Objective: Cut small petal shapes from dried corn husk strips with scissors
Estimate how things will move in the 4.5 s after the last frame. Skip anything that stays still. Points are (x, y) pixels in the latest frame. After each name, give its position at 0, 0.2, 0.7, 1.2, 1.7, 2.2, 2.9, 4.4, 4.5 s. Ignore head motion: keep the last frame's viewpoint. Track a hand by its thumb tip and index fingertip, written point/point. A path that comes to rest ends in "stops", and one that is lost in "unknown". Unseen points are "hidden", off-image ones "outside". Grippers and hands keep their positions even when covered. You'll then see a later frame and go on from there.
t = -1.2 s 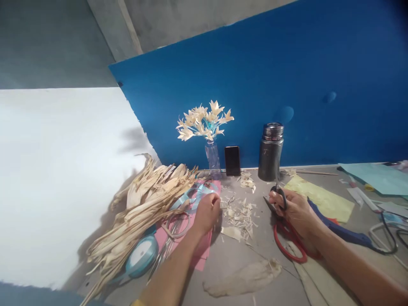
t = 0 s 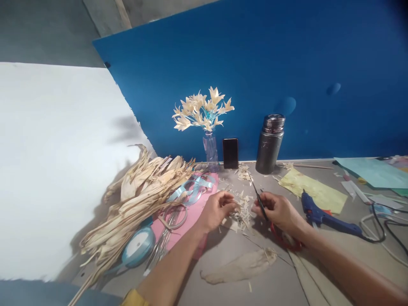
black-handled scissors: (259, 199) (259, 197) (259, 201) (247, 215) (248, 215) (247, 223) (247, 218) (258, 203) (259, 203)
small corn husk piece: (233, 225) (232, 222) (223, 192) (229, 195) (231, 195) (228, 205) (224, 193) (245, 213) (245, 213)
left hand: (234, 206)/(232, 204) (229, 228)/(226, 219) (228, 197)/(224, 199) (233, 202)/(230, 205) (235, 203)/(229, 204) (231, 200)/(229, 209) (228, 195)/(223, 199) (249, 212)/(243, 216) (248, 212)/(242, 216)
right hand: (252, 209)/(258, 209) (253, 207)/(259, 207) (254, 207)/(257, 212) (250, 228)/(259, 231) (249, 229)/(265, 229) (252, 233)/(265, 236) (246, 227)/(255, 237) (245, 219)/(249, 215) (246, 218)/(249, 213)

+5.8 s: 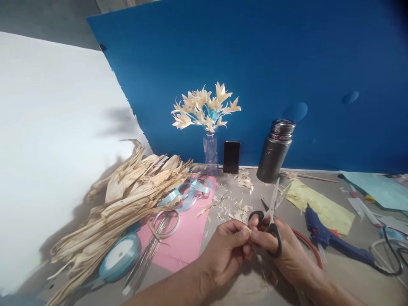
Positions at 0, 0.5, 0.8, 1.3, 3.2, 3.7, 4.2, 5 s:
black-handled scissors: (270, 216) (267, 215) (273, 215) (270, 220) (245, 233) (245, 232) (245, 232) (248, 243)
small corn husk piece: (249, 229) (248, 228) (250, 236) (249, 231) (231, 213) (231, 213) (231, 212) (227, 217)
left hand: (250, 231)/(246, 238) (244, 225)/(240, 233) (245, 231)/(243, 234) (252, 237)/(246, 237) (234, 218)/(227, 219) (234, 219)/(226, 219) (232, 219)/(226, 219) (225, 218)/(221, 215)
right hand: (252, 232)/(252, 231) (252, 230)/(248, 225) (262, 234)/(262, 235) (248, 234)/(252, 229) (244, 241)/(248, 259) unknown

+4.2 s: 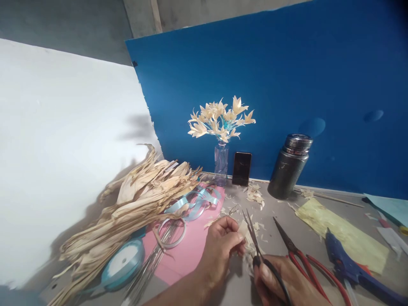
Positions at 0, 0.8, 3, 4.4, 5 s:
black-handled scissors: (259, 253) (261, 267) hidden (259, 264) (262, 257)
left hand: (244, 236)/(237, 235) (237, 234)/(232, 230) (243, 227)/(237, 231) (247, 242)/(242, 242) (246, 240)/(241, 238)
right hand: (254, 267)/(265, 300) (265, 288)/outside unknown

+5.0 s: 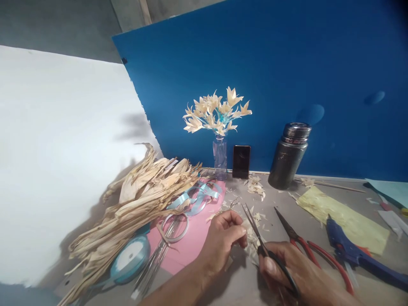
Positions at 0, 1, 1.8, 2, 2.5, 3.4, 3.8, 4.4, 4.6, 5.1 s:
black-handled scissors: (262, 245) (259, 248) (261, 257) (263, 256) (287, 225) (285, 225) (258, 248) stops
small corn husk piece: (246, 226) (239, 220) (236, 223) (237, 223) (259, 234) (264, 248) (245, 224) stops
left hand: (246, 230)/(241, 229) (241, 222)/(237, 223) (239, 226)/(236, 227) (240, 224)/(237, 225) (258, 234)/(255, 239) (271, 254)/(260, 254) (246, 226)/(244, 231) stops
right hand: (258, 260)/(272, 284) (258, 271)/(275, 286) (255, 283)/(283, 294) (256, 277)/(282, 289) (262, 238)/(266, 237) (264, 239)/(267, 242) (251, 267)/(271, 289) (255, 264)/(273, 290) (258, 266)/(272, 292) (249, 268)/(267, 281)

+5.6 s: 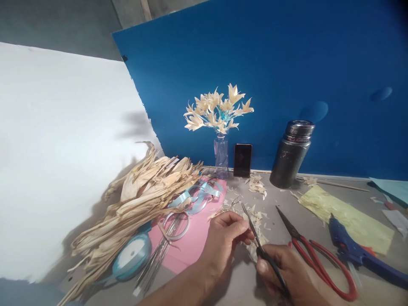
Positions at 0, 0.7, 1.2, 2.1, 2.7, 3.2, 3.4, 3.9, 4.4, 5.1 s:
black-handled scissors: (259, 247) (268, 237) (260, 244) (260, 246) stops
left hand: (250, 224)/(245, 230) (249, 227)/(243, 228) (254, 227)/(244, 227) (252, 234)/(247, 229) (252, 233)/(245, 229) (251, 234)/(246, 229) (252, 233)/(246, 229) (252, 231)/(244, 230) stops
right hand: (250, 262)/(269, 281) (260, 251)/(274, 273) (249, 265)/(272, 284) (257, 259)/(274, 287) (251, 259)/(274, 288) (252, 262)/(273, 284) (250, 262)/(273, 285) (249, 261)/(272, 284) (247, 264)/(274, 285) (247, 264)/(272, 283)

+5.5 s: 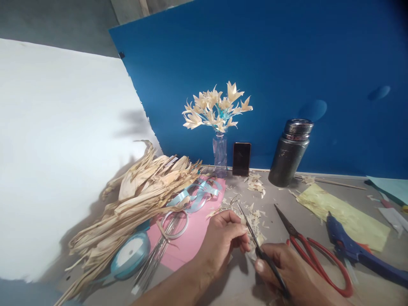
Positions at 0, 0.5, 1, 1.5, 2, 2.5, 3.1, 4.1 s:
black-handled scissors: (258, 246) (258, 246) (281, 224) (281, 229) (286, 227) (292, 225) (291, 228) (291, 230)
small corn husk piece: (244, 221) (243, 221) (256, 237) (262, 249) (266, 247) (266, 246) (264, 244) (263, 249)
left hand: (248, 228)/(239, 228) (248, 227)/(240, 228) (255, 240)/(250, 240) (266, 254)/(257, 252) (272, 251)/(260, 250) (266, 250)/(262, 249) (270, 250)/(261, 251) (262, 243)/(262, 250)
right hand: (245, 262)/(271, 278) (246, 264)/(272, 285) (260, 239)/(263, 240) (264, 247)/(266, 242) (264, 247)/(270, 244) (269, 245)/(275, 247) (267, 241)/(270, 241) (267, 245)/(273, 247)

